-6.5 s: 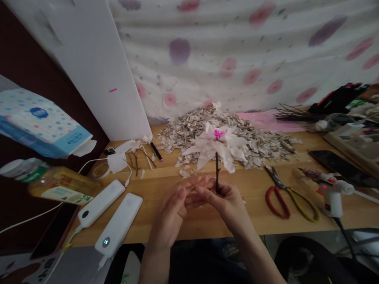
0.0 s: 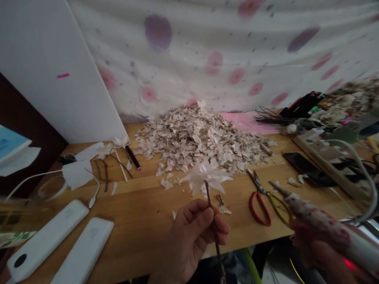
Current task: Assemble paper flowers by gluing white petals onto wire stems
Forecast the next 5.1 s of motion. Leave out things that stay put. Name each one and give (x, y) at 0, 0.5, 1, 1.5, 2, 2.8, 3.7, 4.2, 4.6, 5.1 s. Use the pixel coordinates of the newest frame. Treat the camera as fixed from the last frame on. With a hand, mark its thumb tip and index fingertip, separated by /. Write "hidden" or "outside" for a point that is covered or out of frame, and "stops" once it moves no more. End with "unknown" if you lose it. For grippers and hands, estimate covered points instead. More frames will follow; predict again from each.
white paper flower with pink center on a stem: (207, 185) (211, 192) (212, 193) (210, 193) (210, 190) (159, 176) (200, 183) (192, 180) (177, 179) (186, 180)
white and red hot glue gun: (312, 210) hidden hidden hidden (295, 256) (302, 225) (290, 226) (326, 248) (311, 212) (303, 192)
left hand: (213, 208)/(211, 211) (221, 224)/(218, 225) (219, 225)/(217, 228) (217, 225)/(218, 228) (219, 224)/(221, 225) (176, 204)/(175, 198) (207, 217)/(209, 219) (200, 211)/(201, 212) (189, 207)/(188, 206) (193, 213)/(197, 210)

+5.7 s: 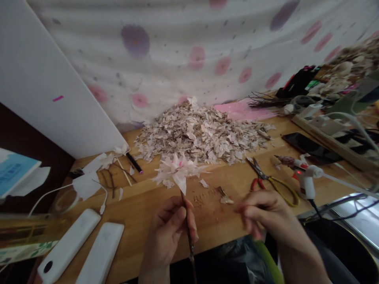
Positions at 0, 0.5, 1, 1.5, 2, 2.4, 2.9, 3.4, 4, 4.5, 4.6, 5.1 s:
white paper flower with pink center on a stem: (179, 177) (125, 185) (134, 182) (169, 185) (190, 194) (196, 198) (195, 198) (196, 197) (196, 195) (199, 195) (202, 196) (200, 201)
white paper petal: (172, 211) (172, 211) (175, 220) (177, 233) hidden (216, 236) (196, 240) (174, 240) hidden hidden hidden hidden
left hand: (186, 209)/(190, 206) (140, 205)/(141, 200) (146, 205)/(149, 202) (173, 216)/(179, 217) (203, 231)/(202, 230) (212, 235)/(207, 235) (209, 237)/(207, 239) (207, 235)/(207, 233) (199, 229)/(203, 229) (200, 229)/(204, 230) (203, 230)/(207, 232) (202, 238)/(206, 240)
right hand: (239, 208)/(235, 217) (212, 203)/(209, 196) (185, 215)/(188, 220) (200, 214)/(206, 211) (208, 199)/(210, 205) (210, 192)/(216, 199) (207, 189)/(214, 194) (208, 190)/(215, 189) (209, 188)/(215, 177) (217, 211)/(204, 192) (216, 211)/(204, 190) (217, 224)/(202, 199)

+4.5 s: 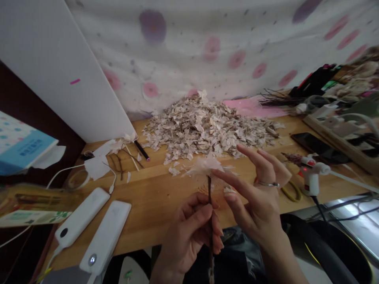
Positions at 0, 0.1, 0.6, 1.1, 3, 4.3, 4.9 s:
white paper flower with pink center on a stem: (209, 176) (212, 177) (210, 181) (216, 184) hidden (193, 172) (189, 176)
left hand: (209, 204)/(212, 206) (212, 206)/(215, 208) (211, 211)/(214, 214) (217, 218)/(221, 221) unknown
right hand: (227, 189)/(214, 174) (227, 188)/(215, 172) (228, 198)/(212, 180) (246, 203)/(220, 178) (232, 194)/(225, 176) (197, 186)/(199, 210) (203, 193)/(207, 218)

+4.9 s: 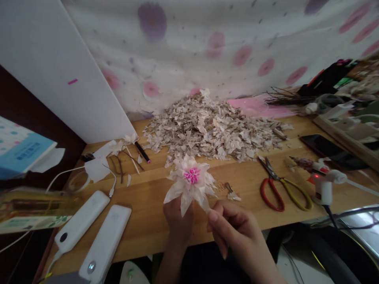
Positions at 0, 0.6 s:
left hand: (188, 196)/(191, 206) (191, 193)/(194, 195)
right hand: (207, 207)/(210, 233) (217, 195)/(206, 199)

